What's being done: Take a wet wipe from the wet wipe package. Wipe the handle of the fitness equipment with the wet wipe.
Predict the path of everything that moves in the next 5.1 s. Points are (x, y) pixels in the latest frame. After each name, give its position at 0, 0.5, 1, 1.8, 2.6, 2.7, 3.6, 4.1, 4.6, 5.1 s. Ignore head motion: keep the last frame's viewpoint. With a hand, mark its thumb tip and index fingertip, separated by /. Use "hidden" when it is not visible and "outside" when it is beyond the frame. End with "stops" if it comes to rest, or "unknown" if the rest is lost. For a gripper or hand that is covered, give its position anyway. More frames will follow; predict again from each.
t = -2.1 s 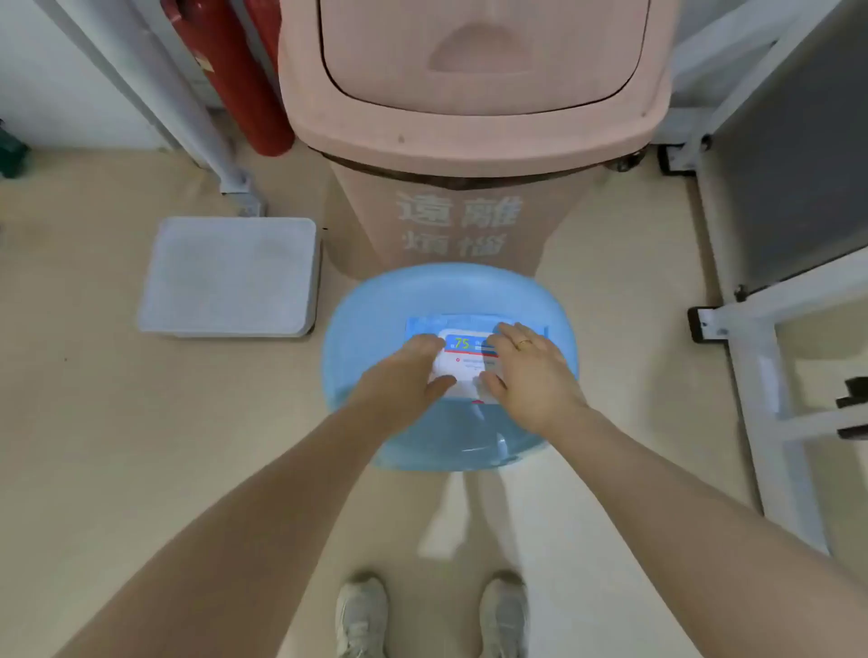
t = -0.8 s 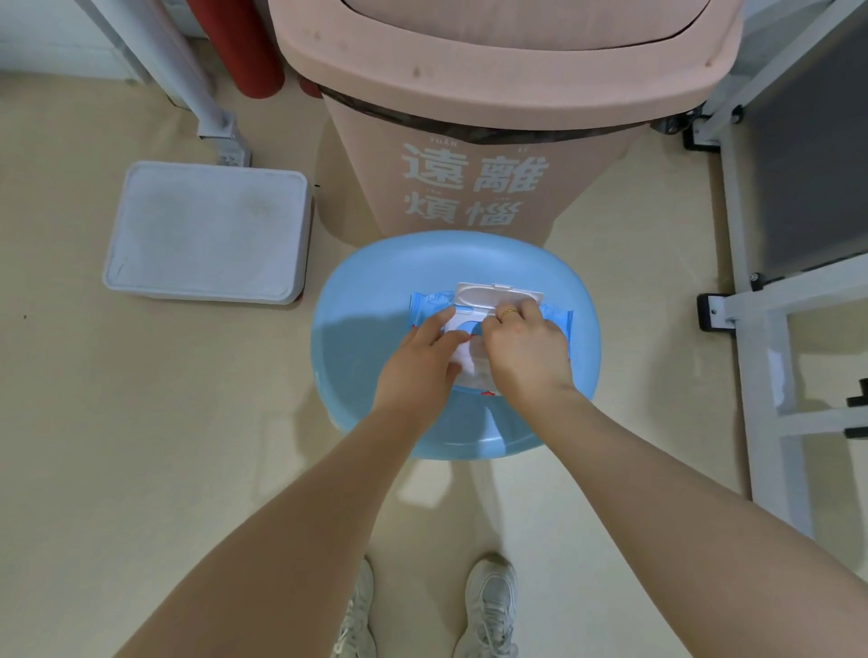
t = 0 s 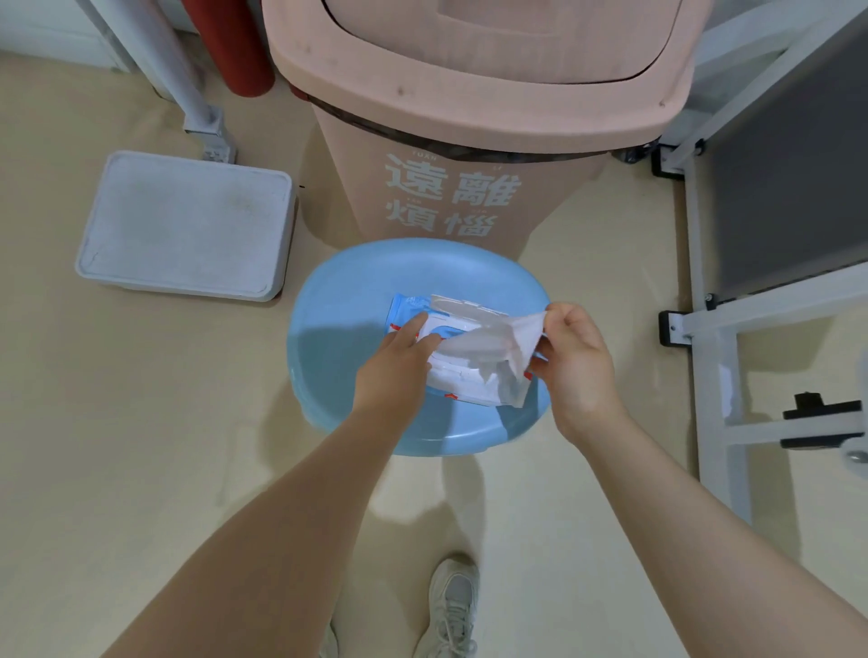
blue and white wet wipe package: (461, 349) (458, 344) (584, 425) (584, 425) hidden hidden hidden hidden hidden hidden
white wet wipe: (499, 349) (552, 363) outside hidden hidden hidden hidden hidden hidden hidden
left hand: (416, 359)/(439, 329) (447, 366)/(460, 336) outside unknown
right hand: (546, 312)/(541, 322) (600, 328)/(565, 323) outside unknown

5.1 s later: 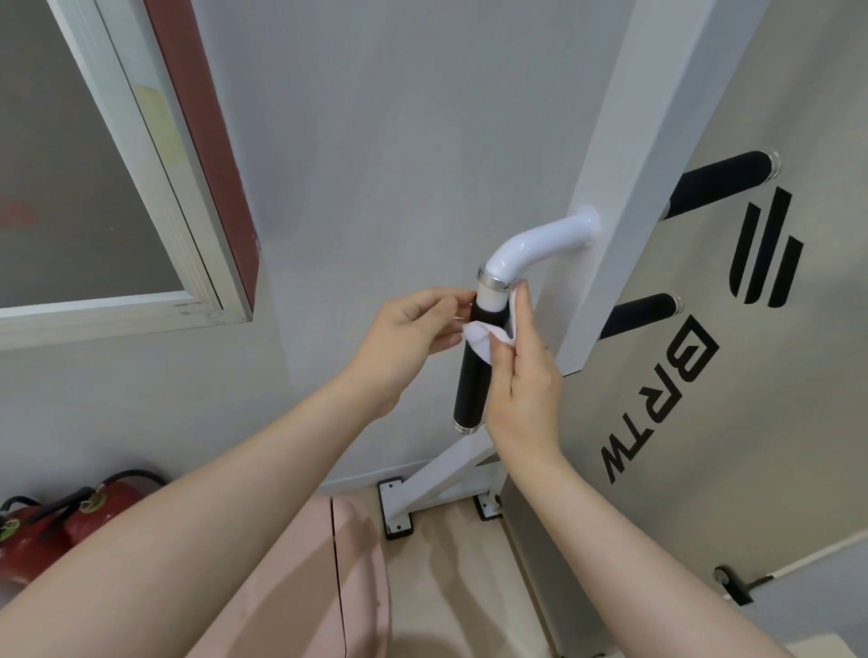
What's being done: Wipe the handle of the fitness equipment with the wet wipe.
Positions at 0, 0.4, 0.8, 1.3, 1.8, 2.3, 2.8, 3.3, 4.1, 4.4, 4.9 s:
white wet wipe: (488, 336) (474, 353) (470, 319) (469, 379) (465, 403) (485, 386) (491, 370) (486, 378) (480, 420) (506, 338) (477, 289)
left hand: (454, 303)/(482, 296) (444, 301)/(482, 310) (441, 293)/(483, 300) (451, 305)/(485, 306) (475, 325)/(481, 306) (473, 323)/(479, 306) (474, 321)/(454, 292) (476, 329)/(467, 320) (479, 331)/(466, 316) (448, 328)/(477, 322) (391, 315)/(438, 308)
right hand: (501, 333)/(518, 276) (489, 384)/(461, 365) (489, 363)/(469, 345) (487, 407)/(455, 386) (504, 426)/(461, 409) (490, 397)/(484, 339) (488, 352)/(470, 340) (484, 375)/(475, 347) (478, 413)/(480, 382) (515, 344)/(512, 302) (478, 341)/(475, 326)

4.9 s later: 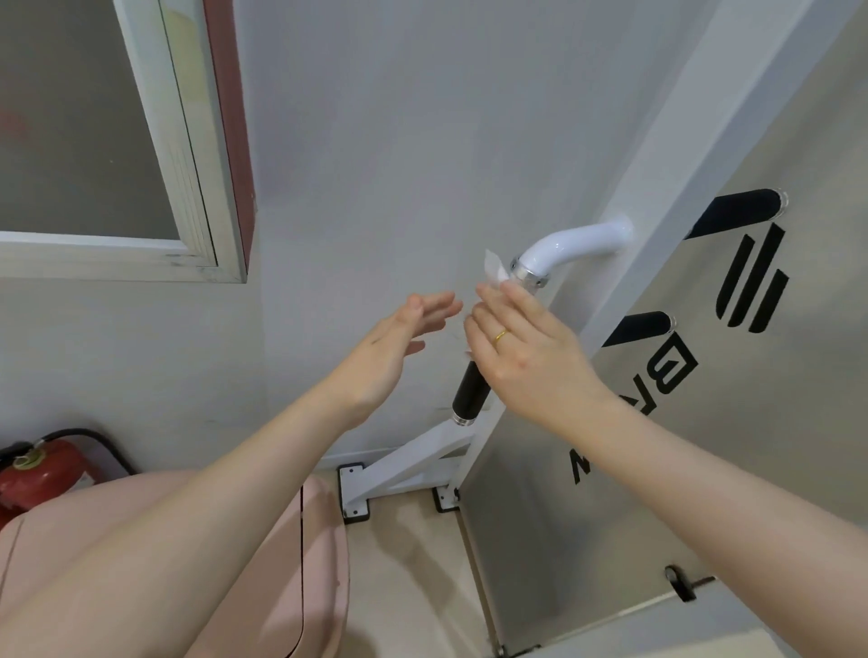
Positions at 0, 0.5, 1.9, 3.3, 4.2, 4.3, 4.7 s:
white wet wipe: (495, 278) (478, 361) (528, 361) (483, 385) (483, 306) (486, 328) (509, 334)
left hand: (416, 291)/(458, 291) (408, 303)/(445, 320) (496, 347)/(471, 269) (485, 339)/(495, 332) (423, 272)/(478, 294) (424, 252)/(479, 273) (480, 297)/(504, 281)
right hand: (490, 329)/(488, 315) (495, 420)/(491, 398) (533, 346)/(496, 327) (479, 379)/(489, 342) (496, 339)/(473, 315) (493, 363)/(466, 335) (510, 325)/(501, 286)

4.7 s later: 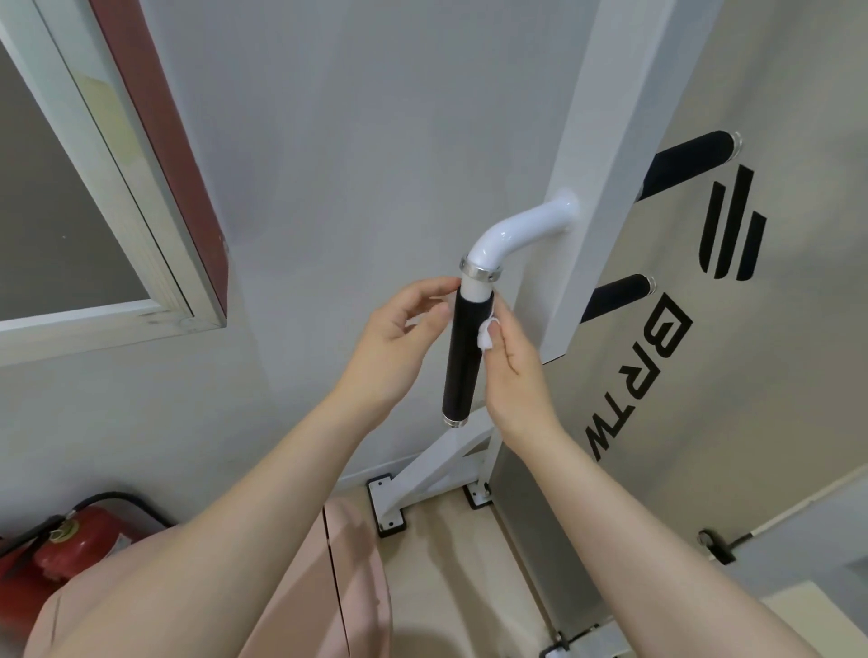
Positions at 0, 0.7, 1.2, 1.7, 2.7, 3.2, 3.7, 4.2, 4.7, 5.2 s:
white wet wipe: (486, 332) (470, 374) (488, 336) (484, 334) (472, 416) (655, 313) (600, 285) (592, 299) (603, 299) (586, 283)
left hand: (446, 303)/(466, 283) (469, 320)/(480, 302) (468, 322)/(480, 301) (465, 311)/(487, 306) (454, 316)/(465, 295) (552, 337)/(603, 300) (544, 309)/(588, 271) (543, 302)/(585, 277) (536, 308)/(586, 280) (545, 301)/(579, 277)
right hand: (485, 324)/(470, 285) (456, 368)/(458, 339) (462, 335)/(472, 297) (468, 329)/(477, 278) (479, 435)/(469, 385) (670, 326)/(660, 288) (581, 321)/(568, 297) (604, 297)/(585, 287) (616, 290)/(597, 279) (581, 319)/(561, 294)

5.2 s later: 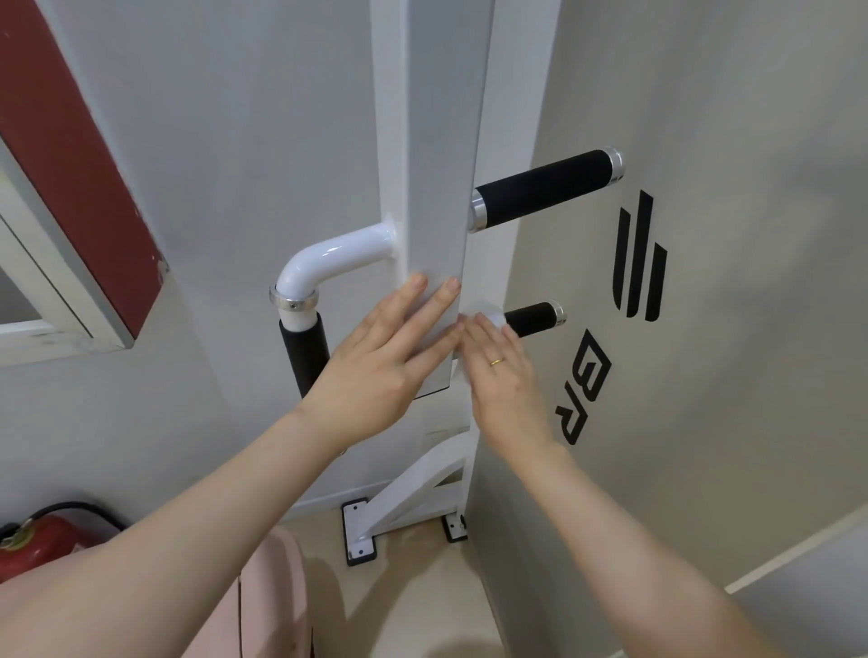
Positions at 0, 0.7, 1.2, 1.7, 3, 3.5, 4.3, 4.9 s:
white wet wipe: (484, 317) (528, 348) (506, 362) (482, 338) (469, 331) (513, 187) (525, 180) (523, 174)
left hand: (405, 339)/(452, 313) (420, 347)/(460, 326) (422, 349)/(461, 330) (411, 342)/(452, 328) (415, 356)/(446, 334) (451, 250)/(419, 138) (438, 206)/(381, 58) (434, 206)/(377, 67)
right hand: (476, 357)/(458, 328) (511, 336)/(512, 318) (501, 361)/(500, 344) (492, 332)/(479, 317) (485, 332)/(455, 321) (496, 239)/(485, 194) (582, 211)/(553, 165) (533, 223)/(491, 176)

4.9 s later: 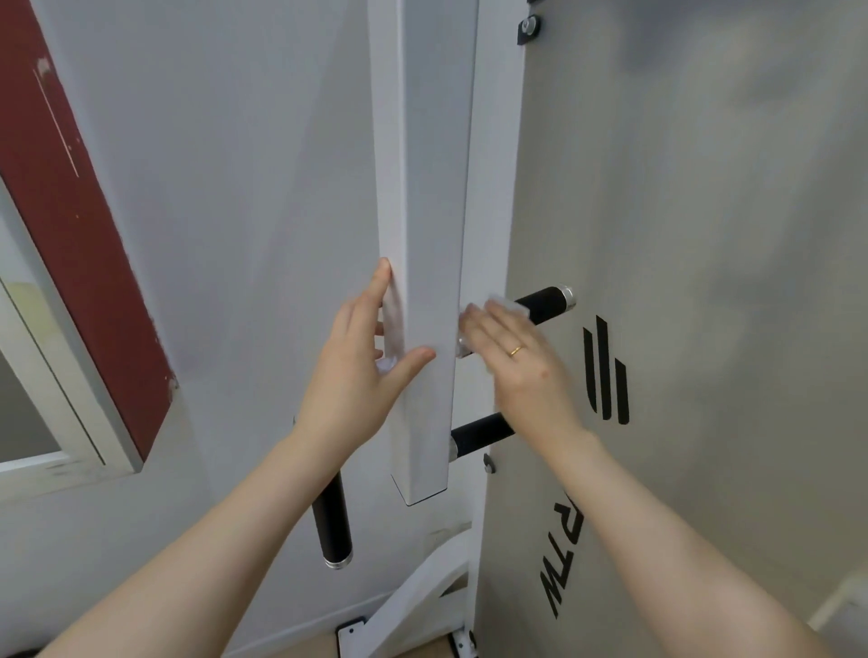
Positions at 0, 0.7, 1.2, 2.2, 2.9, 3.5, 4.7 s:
white wet wipe: (499, 311) (516, 349) (475, 367) hidden hidden (552, 353) (556, 342)
left hand: (430, 349)/(383, 256) (431, 352)/(386, 264) (429, 355)/(383, 264) (431, 351)/(386, 263) (429, 356)/(385, 271) (433, 354)/(393, 267) (421, 364)/(395, 272)
right hand: (512, 349)/(474, 313) (498, 353)/(505, 323) (467, 363)/(459, 317) (517, 336)/(476, 316) (551, 320)/(513, 293) (549, 348)/(540, 343) (566, 353)/(555, 315)

